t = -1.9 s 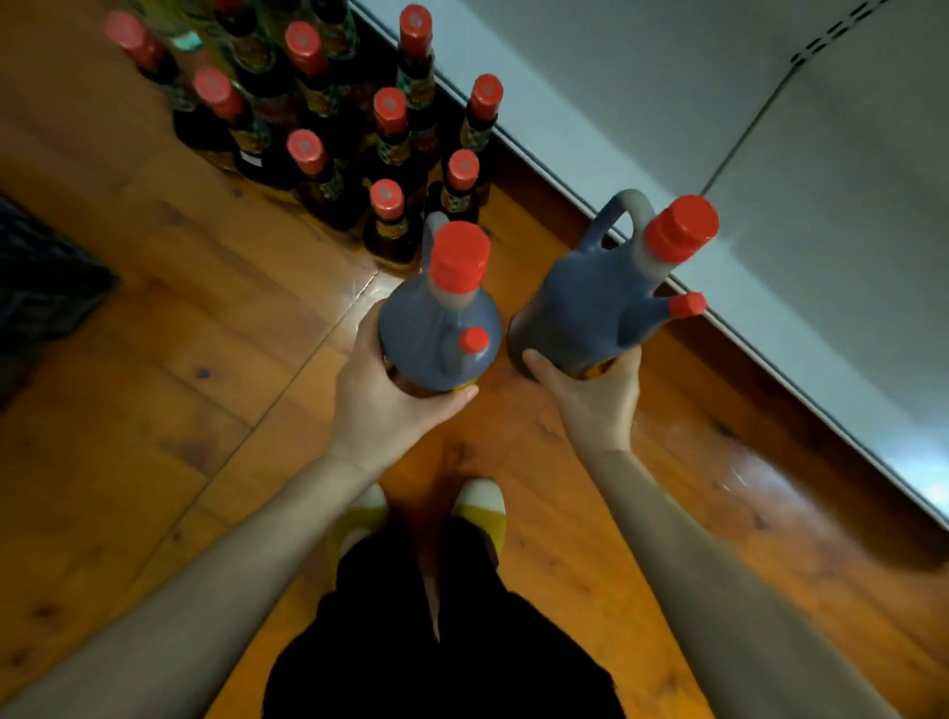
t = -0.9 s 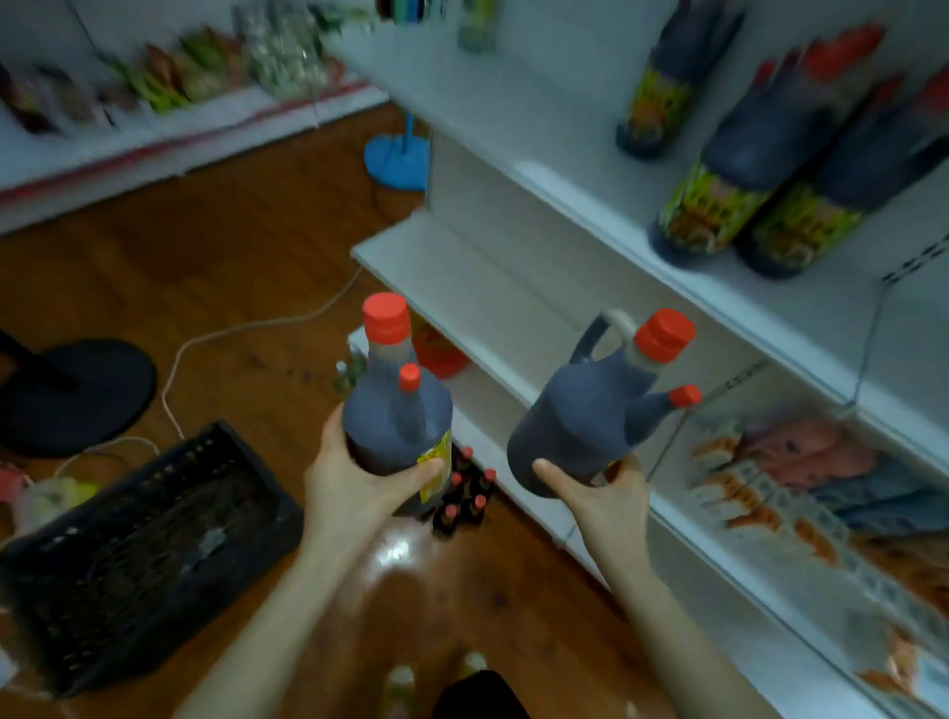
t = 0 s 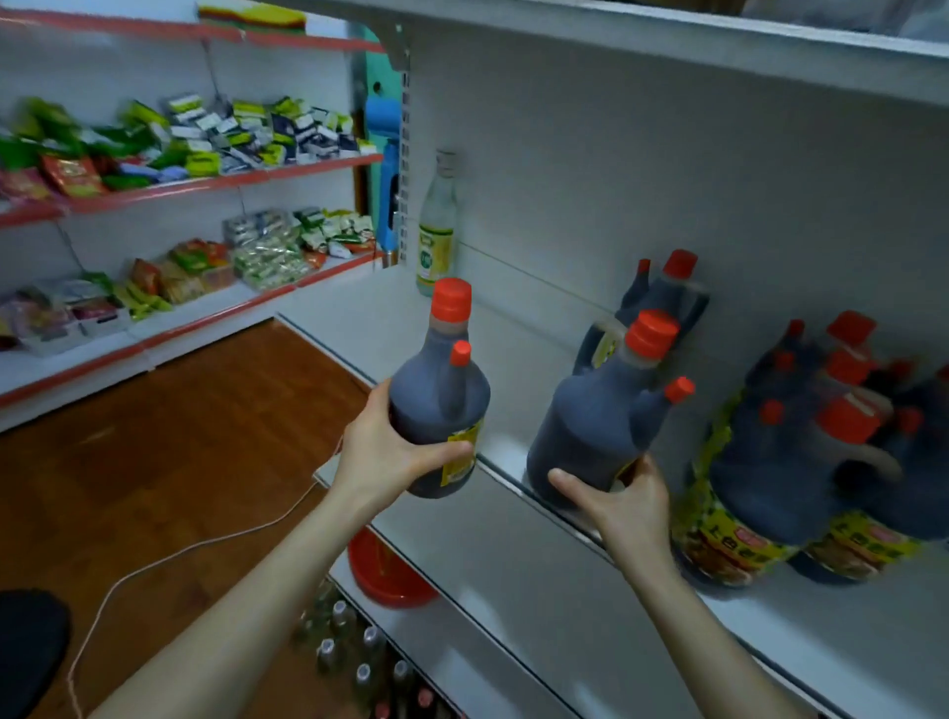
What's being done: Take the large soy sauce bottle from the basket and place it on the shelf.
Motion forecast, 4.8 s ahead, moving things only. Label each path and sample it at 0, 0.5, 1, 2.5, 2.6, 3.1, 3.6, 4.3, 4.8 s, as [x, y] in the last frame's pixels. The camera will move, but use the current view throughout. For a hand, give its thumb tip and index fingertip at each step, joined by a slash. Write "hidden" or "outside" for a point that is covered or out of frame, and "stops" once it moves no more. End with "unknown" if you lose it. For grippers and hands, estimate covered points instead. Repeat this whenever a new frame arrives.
large soy sauce jug with red cap: [440, 400] [478, 332] [487, 326] stops
large soy sauce jug with red cap: [598, 420] [539, 332] [530, 328] [535, 317] [550, 313] [576, 322] [581, 321] stops
left hand: [478, 447]/[414, 370] [487, 372]/[465, 319] [491, 363]/[472, 310] stops
right hand: [553, 476]/[597, 437] [543, 422]/[602, 409] [554, 441]/[590, 412] [534, 416]/[578, 404] [545, 404]/[586, 390] [559, 411]/[613, 393] [563, 414]/[614, 392] [568, 425]/[612, 396] [564, 417]/[612, 397]

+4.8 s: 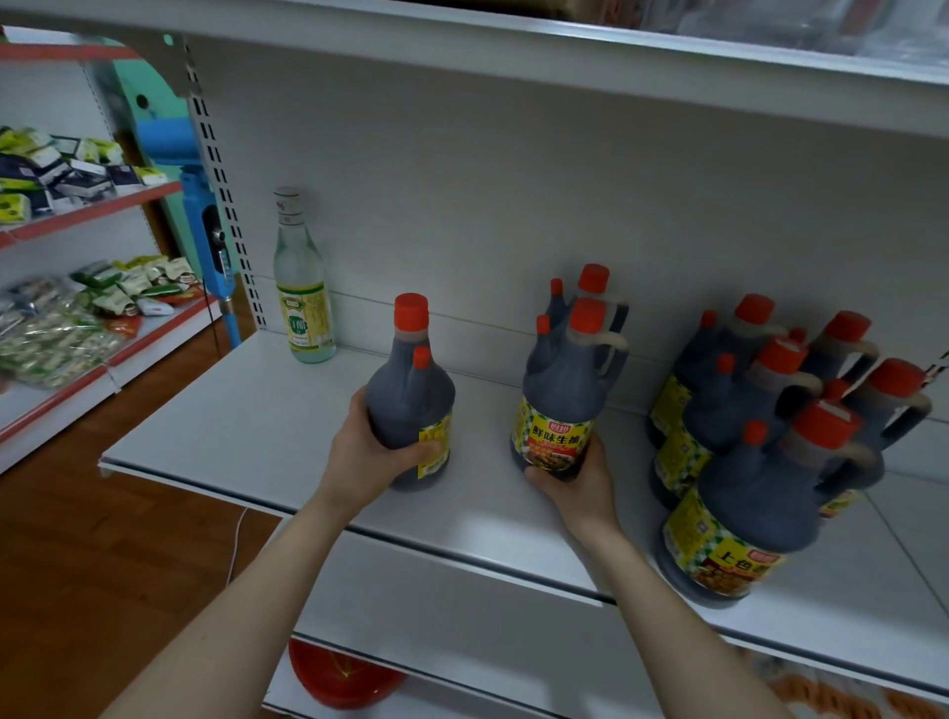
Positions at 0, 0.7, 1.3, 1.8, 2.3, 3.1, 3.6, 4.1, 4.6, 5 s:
large soy sauce jug with red cap: [411, 400] [420, 411] [510, 450] [523, 463] [530, 457] [539, 450] [545, 453] [548, 455] [549, 452] [539, 459]
large soy sauce jug with red cap: [564, 394] [580, 376] stops
left hand: [434, 449]/[387, 387] [455, 462]/[399, 398] [562, 488]/[504, 410] [552, 481]/[526, 412] [558, 465]/[517, 404] [552, 439]/[533, 400] [559, 447]/[541, 404] [562, 466]/[541, 406] [561, 472]/[529, 411] [512, 590]/[468, 502]
right hand: [527, 473]/[562, 429] [537, 515]/[576, 486] [563, 537]/[582, 523] [570, 554]/[582, 504] [562, 553]/[582, 507] [567, 548]/[582, 513] [560, 547]/[581, 514] [561, 553]/[581, 507] [555, 550]/[582, 505] [565, 552]/[589, 540]

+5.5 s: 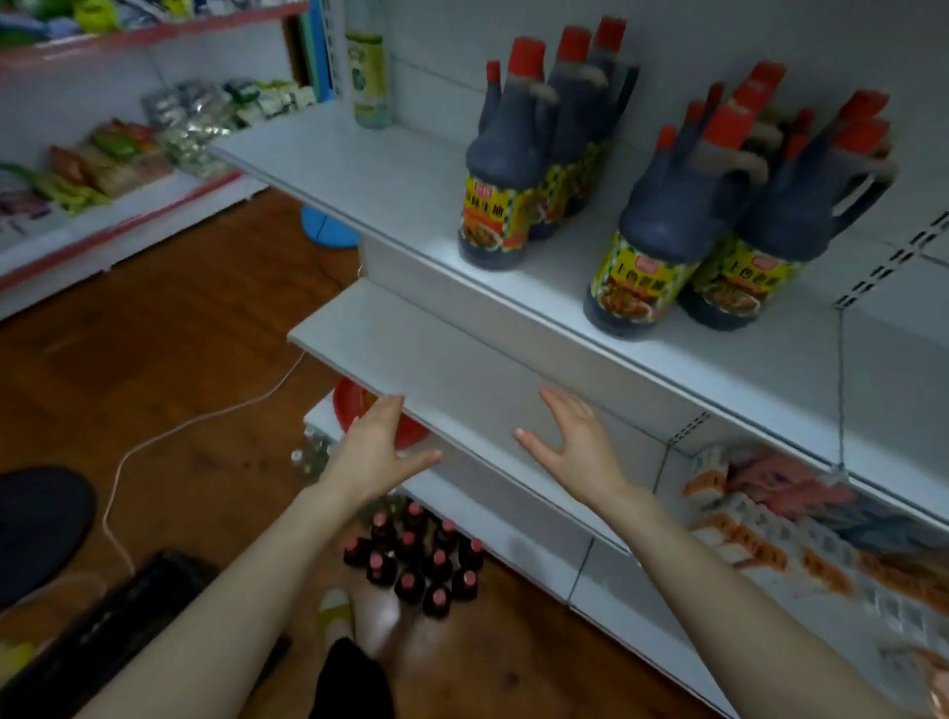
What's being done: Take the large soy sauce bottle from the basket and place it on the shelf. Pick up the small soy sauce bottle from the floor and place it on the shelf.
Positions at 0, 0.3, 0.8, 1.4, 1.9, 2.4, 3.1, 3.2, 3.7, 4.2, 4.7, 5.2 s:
small soy sauce bottle with red cap: [437, 600] [437, 600] [437, 600] [437, 600] [437, 607] [417, 623] [373, 587] [392, 581] outside outside outside outside
small soy sauce bottle with red cap: [466, 584] [466, 584] [466, 584] [466, 584] [469, 585] [475, 610] [491, 599] [521, 605] outside hidden outside outside
left hand: [448, 451]/[409, 390] [423, 559]/[379, 498] [430, 671]/[400, 630] [445, 624]/[426, 587] [449, 617]/[435, 586] [434, 645]/[415, 611] [411, 611]/[388, 549] [429, 606]/[406, 538] outside outside outside outside
right hand: [512, 428]/[537, 387] [538, 550]/[560, 503] [487, 635]/[518, 603] [456, 603]/[475, 574] [454, 600]/[472, 573] [459, 628]/[483, 602] [463, 624]/[503, 577] [489, 632]/[531, 585] outside outside outside outside

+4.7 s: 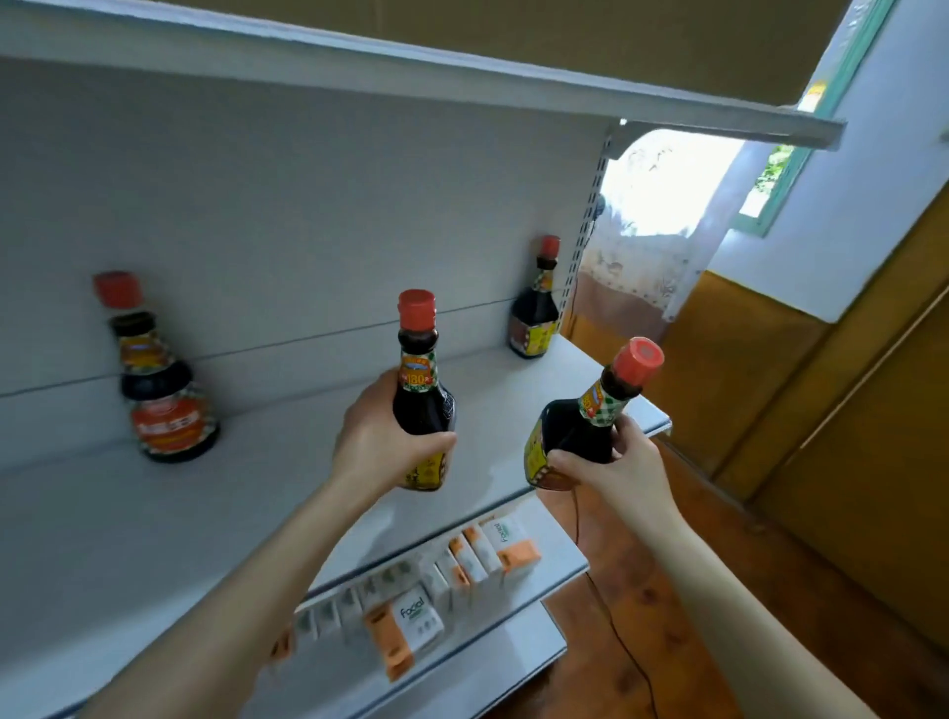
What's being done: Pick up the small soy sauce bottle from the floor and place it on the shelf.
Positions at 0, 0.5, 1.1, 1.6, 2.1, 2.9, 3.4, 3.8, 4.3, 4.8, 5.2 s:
small soy sauce bottle with red cap: [423, 403] [469, 355] [479, 349] [470, 354] [469, 354] [472, 353] [473, 351] [472, 351] [471, 345] [478, 324] [479, 314]
small soy sauce bottle with red cap: [584, 424] [552, 343] [542, 335] [529, 334] [519, 326] [511, 313] stops
left hand: [458, 433]/[432, 399] [494, 378]/[468, 346] [497, 374]/[472, 340] [490, 378]/[457, 344] [488, 379]/[451, 341] [494, 376]/[462, 344] [496, 374]/[459, 343] [496, 374]/[457, 345] [491, 366]/[459, 336] [483, 316]/[463, 314] [485, 306]/[460, 305]
right hand: [553, 456]/[582, 414] [538, 372]/[543, 338] [533, 360]/[529, 332] [522, 327]/[525, 320] [511, 326]/[510, 312] [514, 342]/[524, 354] [508, 337]/[516, 358] [510, 354]/[517, 361] [543, 392]/[546, 394] [545, 389]/[543, 387] [546, 386]/[541, 376]

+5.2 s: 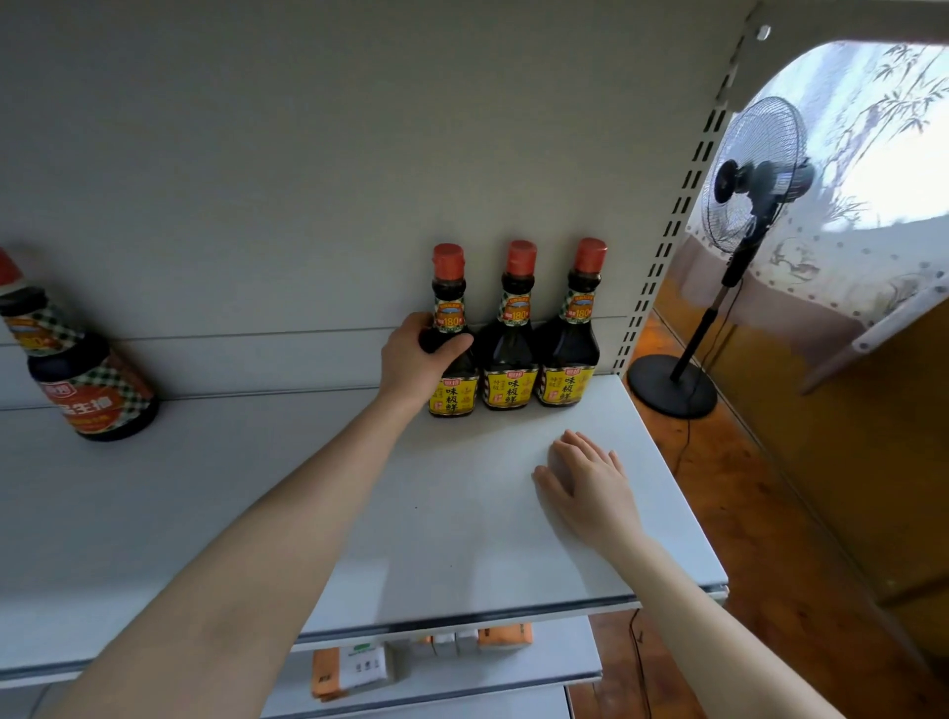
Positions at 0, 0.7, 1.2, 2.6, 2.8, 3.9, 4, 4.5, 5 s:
left hand: [467, 333]/[442, 324] [460, 340]/[439, 311] [417, 408]/[375, 375] unknown
right hand: [539, 463]/[549, 440] [540, 460]/[552, 454] [526, 462]/[540, 466] outside outside outside outside outside outside

